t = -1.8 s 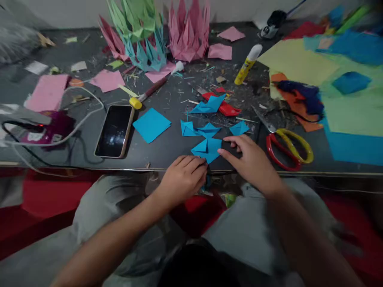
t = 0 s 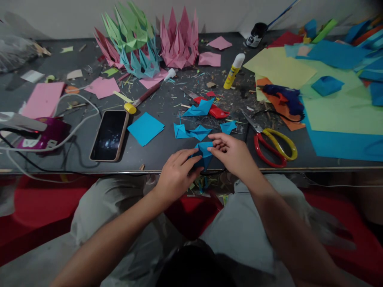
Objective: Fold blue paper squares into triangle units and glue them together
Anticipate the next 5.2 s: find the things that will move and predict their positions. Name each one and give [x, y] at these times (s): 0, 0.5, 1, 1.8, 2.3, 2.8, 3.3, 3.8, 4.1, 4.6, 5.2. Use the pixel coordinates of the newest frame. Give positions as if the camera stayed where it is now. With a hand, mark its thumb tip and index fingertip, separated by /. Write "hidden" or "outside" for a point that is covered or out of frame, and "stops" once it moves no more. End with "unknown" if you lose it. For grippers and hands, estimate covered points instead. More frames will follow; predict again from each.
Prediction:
blue folded origami paper: [204, 154] [201, 153] [200, 154] [204, 158] [207, 158] [206, 157] [207, 157] [207, 158] [206, 158] [203, 162] [205, 159]
left hand: [201, 168]/[202, 159] [202, 159]/[198, 157] [201, 161]/[196, 155] [203, 161]/[199, 149] [202, 159]/[201, 148] [203, 160]/[201, 148] [202, 159]/[201, 148] [203, 160]/[204, 147] [202, 162]/[204, 147] [202, 167]/[202, 147] [205, 172]/[201, 147]
right hand: [210, 148]/[207, 139] [205, 149]/[200, 148] [206, 158]/[197, 156] [207, 159]/[197, 158] [216, 155]/[207, 151] [213, 156]/[210, 153] [215, 156]/[211, 155] [211, 161]/[208, 152] [214, 160]/[211, 154] [205, 171]/[199, 155] [209, 176]/[204, 175]

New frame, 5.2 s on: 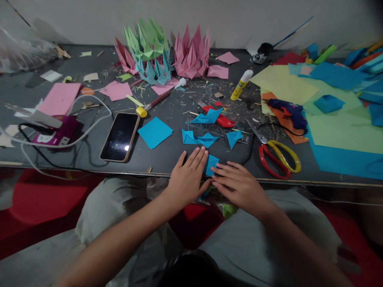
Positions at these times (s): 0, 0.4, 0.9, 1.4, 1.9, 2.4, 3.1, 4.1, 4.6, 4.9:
blue folded origami paper: [211, 165] [211, 166] [208, 152] [210, 150] [210, 150] [209, 150] [209, 149] [204, 150] [201, 148] [206, 157]
left hand: [211, 178]/[208, 153] [205, 170]/[207, 155] [203, 154]/[205, 149] [207, 160]/[206, 148] [206, 159]/[206, 149] [206, 158]/[207, 148] [207, 157]/[205, 150] [199, 159]/[205, 150] [206, 158]/[204, 161] [206, 147]/[205, 152]
right hand: [216, 182]/[210, 181] [212, 173]/[204, 156] [212, 161]/[212, 163] [216, 155]/[217, 158] [214, 155]/[217, 157] [215, 156]/[218, 158] [212, 156]/[217, 154] [217, 151]/[212, 154] [205, 172]/[202, 157] [219, 158]/[208, 149]

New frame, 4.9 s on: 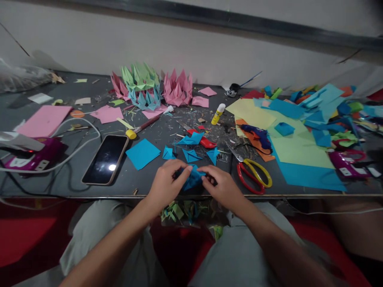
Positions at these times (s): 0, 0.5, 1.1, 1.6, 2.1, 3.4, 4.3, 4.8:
blue folded origami paper: [192, 177] [202, 188] [204, 186] [203, 187] [205, 188] [203, 185] stops
left hand: [191, 168]/[191, 173] [196, 179]/[198, 180] [194, 181]/[197, 178] [195, 177]/[198, 176] [195, 177]/[198, 178] [198, 174]/[204, 171] [197, 173]/[199, 174] [197, 174]/[194, 173]
right hand: [204, 177]/[195, 170] [207, 175]/[199, 176] [207, 173]/[202, 176] [210, 177]/[202, 177] [210, 178]/[201, 178] [206, 173]/[203, 174] stops

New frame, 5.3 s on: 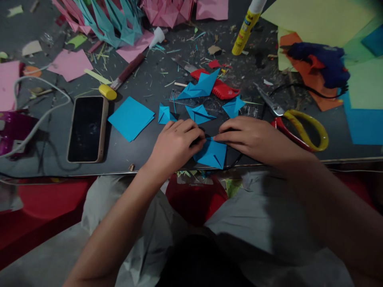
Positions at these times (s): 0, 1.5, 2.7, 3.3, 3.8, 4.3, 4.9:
blue folded origami paper: [211, 152] [207, 153] [203, 152] [204, 152] [206, 155] [207, 148] [211, 145]
left hand: [203, 140]/[200, 138] [200, 137]/[204, 137] [194, 140]/[203, 140] [187, 156]/[194, 154] [193, 147]/[196, 147] [208, 177]/[216, 167] [210, 165]/[212, 162]
right hand: [224, 141]/[213, 141] [218, 141]/[218, 148] [208, 136]/[214, 139] [205, 136]/[211, 137] [214, 161]/[212, 153] [215, 157]/[213, 156] [224, 158]/[215, 157]

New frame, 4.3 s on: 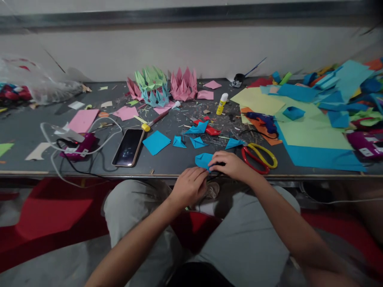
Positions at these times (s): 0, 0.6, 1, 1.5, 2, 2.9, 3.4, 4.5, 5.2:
blue folded origami paper: [204, 161] [207, 160] [207, 158] [207, 158] [207, 158] [205, 157] [204, 157] [201, 159] [196, 170]
left hand: [205, 180]/[210, 174] [206, 172]/[208, 171] [207, 167]/[208, 168] [209, 168]/[207, 168] [209, 167]/[207, 167] [205, 174]/[209, 169] [200, 173]/[207, 171] [196, 171]/[197, 172] [192, 155]/[194, 155]
right hand: [209, 167]/[208, 167] [215, 168]/[210, 169] [218, 169]/[213, 170] [215, 165]/[215, 168] [214, 164]/[216, 166] [214, 164]/[216, 165] [216, 165]/[211, 160] [214, 168]/[205, 167] [205, 164]/[199, 157]

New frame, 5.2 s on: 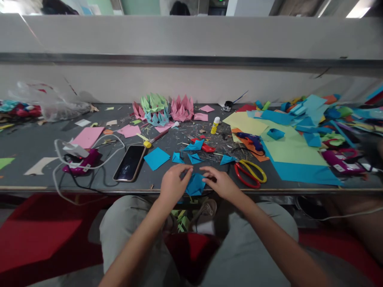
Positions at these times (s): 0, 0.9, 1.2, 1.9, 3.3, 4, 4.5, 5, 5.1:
blue folded origami paper: [195, 184] [199, 187] [200, 188] [201, 188] [199, 185] [200, 179] [202, 181] stops
left hand: [191, 170]/[193, 170] [192, 177]/[196, 179] [192, 178]/[196, 179] [192, 177]/[195, 178] [188, 187]/[190, 179] [191, 179]/[191, 178] [192, 175]/[193, 174] stops
right hand: [204, 179]/[198, 172] [201, 177]/[197, 180] [203, 178]/[198, 180] [204, 178]/[200, 179] [202, 177]/[204, 180] [195, 171]/[193, 170] [197, 172]/[195, 173] [202, 171]/[195, 173] [203, 172]/[197, 174]

